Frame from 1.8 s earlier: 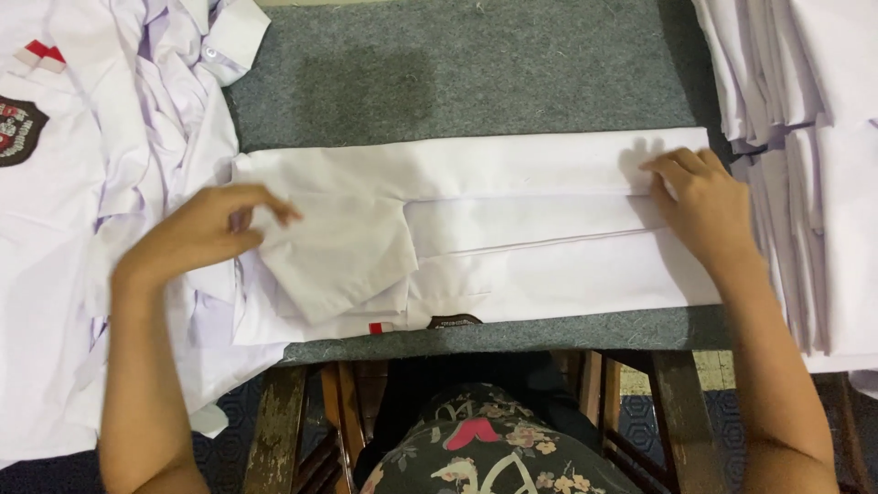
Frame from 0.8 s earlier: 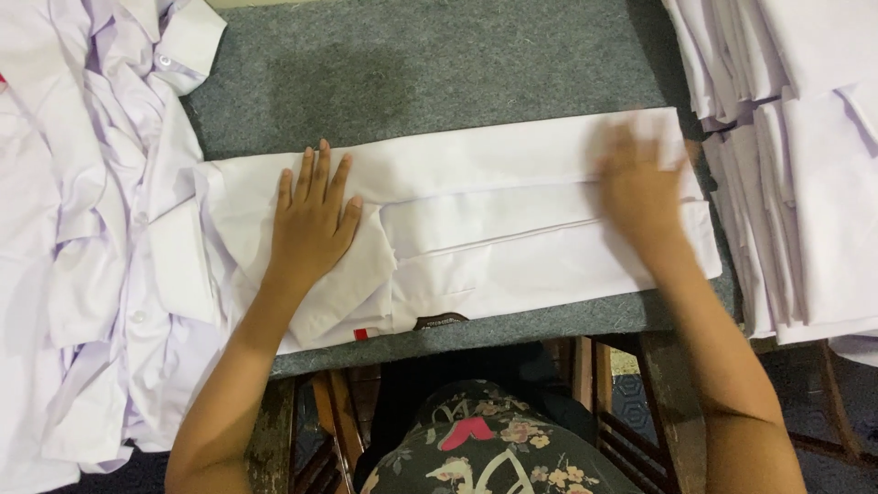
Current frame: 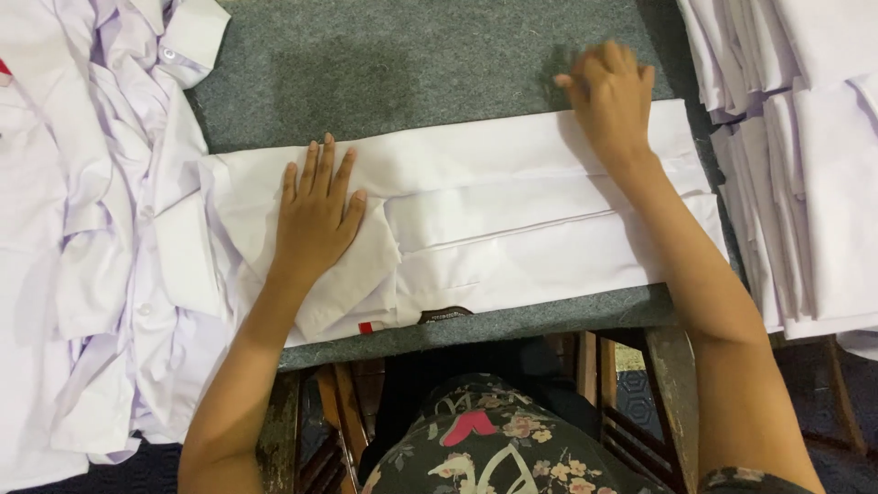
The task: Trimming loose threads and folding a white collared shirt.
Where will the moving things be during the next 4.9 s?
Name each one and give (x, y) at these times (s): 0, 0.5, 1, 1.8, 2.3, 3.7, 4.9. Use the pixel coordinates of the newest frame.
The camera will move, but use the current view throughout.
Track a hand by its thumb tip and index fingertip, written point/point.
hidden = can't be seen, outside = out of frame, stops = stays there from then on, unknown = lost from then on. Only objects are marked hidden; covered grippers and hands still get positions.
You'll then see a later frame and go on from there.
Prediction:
left hand: (360, 194)/(351, 150) (362, 194)/(352, 150) (360, 193)/(351, 149) (360, 195)/(350, 151) (360, 195)/(351, 151) (359, 193)/(348, 151) (222, 145)/(201, 144)
right hand: (557, 84)/(571, 80) (463, 204)/(462, 201) (561, 85)/(546, 66) (690, 152)/(688, 109) (638, 175)/(632, 163) (647, 165)/(666, 133) (403, 223)/(378, 212)

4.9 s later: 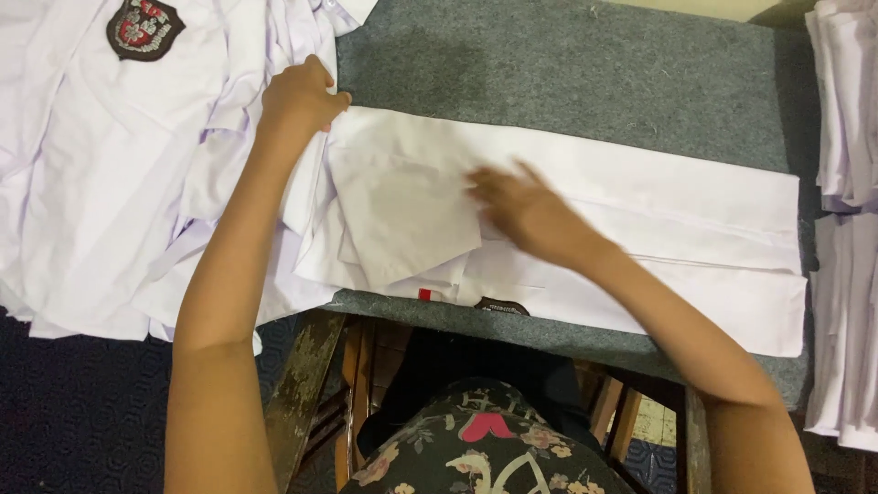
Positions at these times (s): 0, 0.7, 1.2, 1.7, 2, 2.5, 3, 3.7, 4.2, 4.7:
left hand: (345, 92)/(326, 86) (345, 86)/(320, 104) (349, 130)/(366, 123) (368, 163)/(395, 154) (365, 148)/(352, 119) (358, 156)/(348, 131) (409, 161)/(397, 117) (414, 163)/(394, 117) (415, 160)/(387, 113) (486, 178)/(486, 129)
right hand: (490, 208)/(468, 192) (427, 251)/(402, 213) (477, 255)/(441, 234) (481, 147)/(476, 150) (464, 148)/(477, 119) (458, 151)/(467, 127) (412, 175)/(406, 145) (552, 171)/(552, 137) (715, 185)/(727, 155) (591, 220)/(589, 206)

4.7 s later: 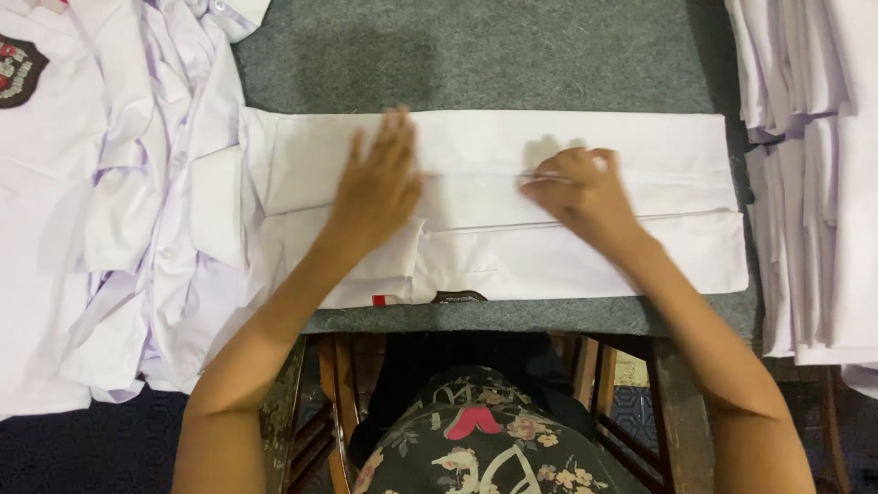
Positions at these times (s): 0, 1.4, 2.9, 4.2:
white collared shirt: (473, 209) (480, 218) (472, 210) (426, 203)
left hand: (419, 170)/(409, 120) (644, 160)/(678, 134) (643, 127)/(656, 126) (637, 132)/(657, 115)
right hand: (531, 195)/(527, 181) (578, 238)/(576, 208) (662, 291)/(683, 287) (642, 263)/(659, 242)

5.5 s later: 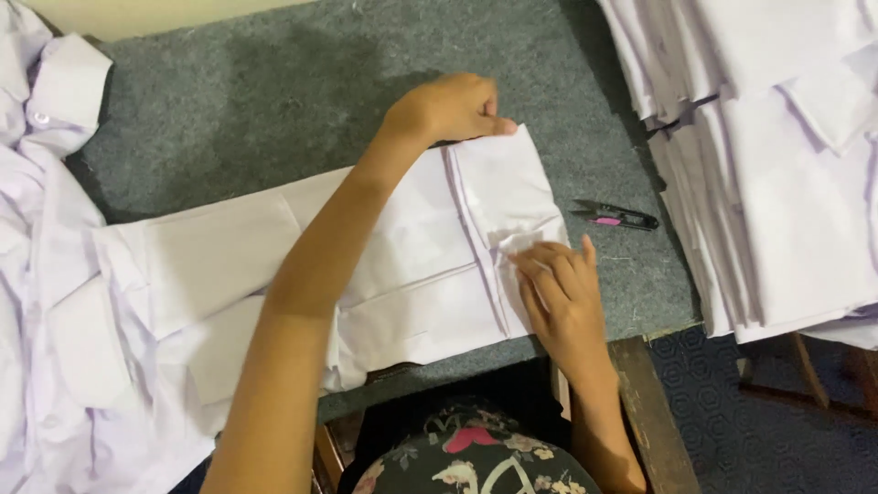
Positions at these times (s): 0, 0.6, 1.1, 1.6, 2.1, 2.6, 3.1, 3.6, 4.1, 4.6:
left hand: (511, 127)/(483, 124) (460, 222)/(453, 216) (442, 200)/(451, 201) (450, 190)/(451, 179) (368, 86)/(351, 111) (457, 222)/(449, 202) (416, 139)/(417, 141) (496, 143)/(490, 118) (434, 91)/(466, 61) (535, 126)/(523, 123)
right hand: (520, 274)/(513, 260) (483, 248)/(483, 206) (482, 248)/(483, 209) (483, 246)/(485, 211) (488, 251)/(485, 211) (485, 247)/(486, 212) (486, 248)/(485, 212) (491, 251)/(486, 211) (570, 232)/(562, 210) (552, 213)/(549, 217)

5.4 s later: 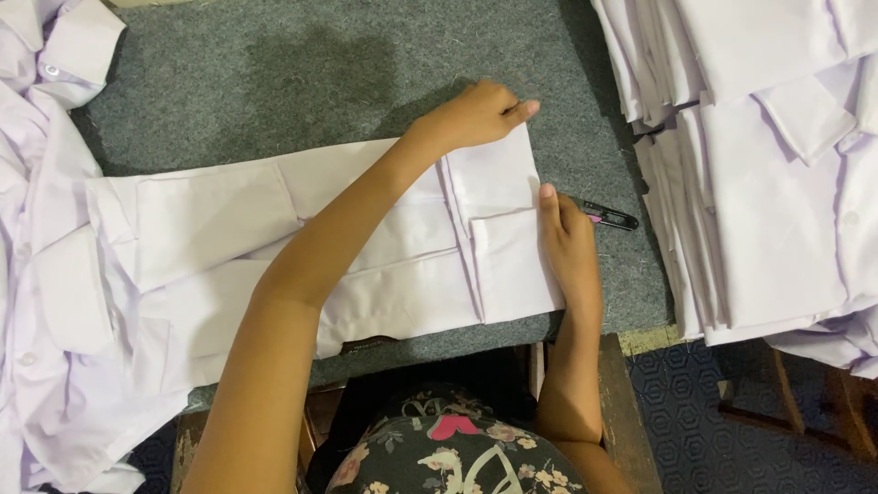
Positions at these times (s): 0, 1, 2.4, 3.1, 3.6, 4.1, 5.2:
left hand: (538, 108)/(493, 122) (499, 201)/(511, 155) (493, 231)/(510, 164) stops
right hand: (546, 192)/(548, 229) (475, 280)/(488, 233) (485, 316)/(483, 321) (534, 207)/(537, 215) (535, 278)/(514, 276) (501, 328)/(477, 325) (506, 317)/(494, 351)

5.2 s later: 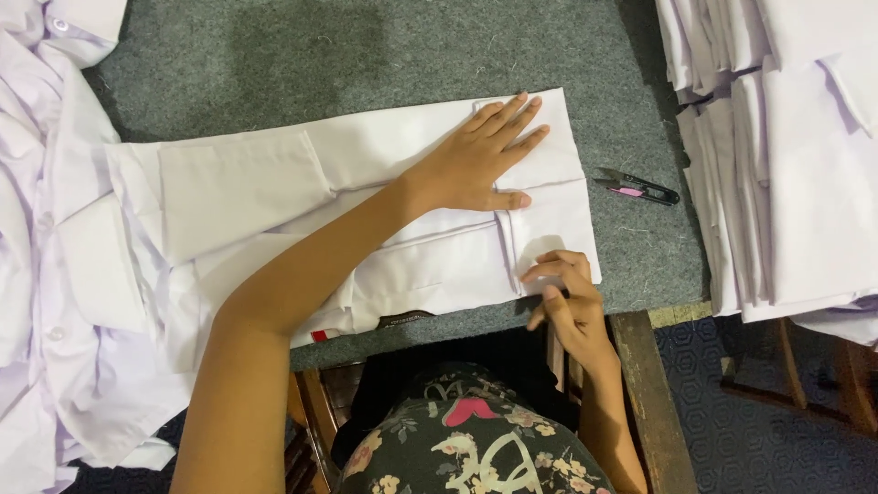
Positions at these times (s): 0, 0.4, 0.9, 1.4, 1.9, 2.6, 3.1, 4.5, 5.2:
white collared shirt: (346, 222) (345, 222) (343, 220) (344, 233) (253, 251) (242, 226) (252, 232) (371, 130) (424, 82)
left hand: (530, 205)/(547, 132) (528, 205)/(545, 134) (555, 199)/(562, 148) (534, 197)/(535, 147) (347, 198)/(389, 144) (150, 286)/(180, 211) (120, 400)/(149, 335) (191, 109)/(193, 105) (279, 20)/(270, 15)
right hand: (543, 291)/(526, 326) (566, 296)/(533, 318) (580, 207)/(581, 198) (538, 215)/(536, 175) (275, 223)/(255, 128) (173, 276)/(159, 220) (180, 282)/(164, 225) (436, 70)/(453, 84) (552, 50)/(540, 93)

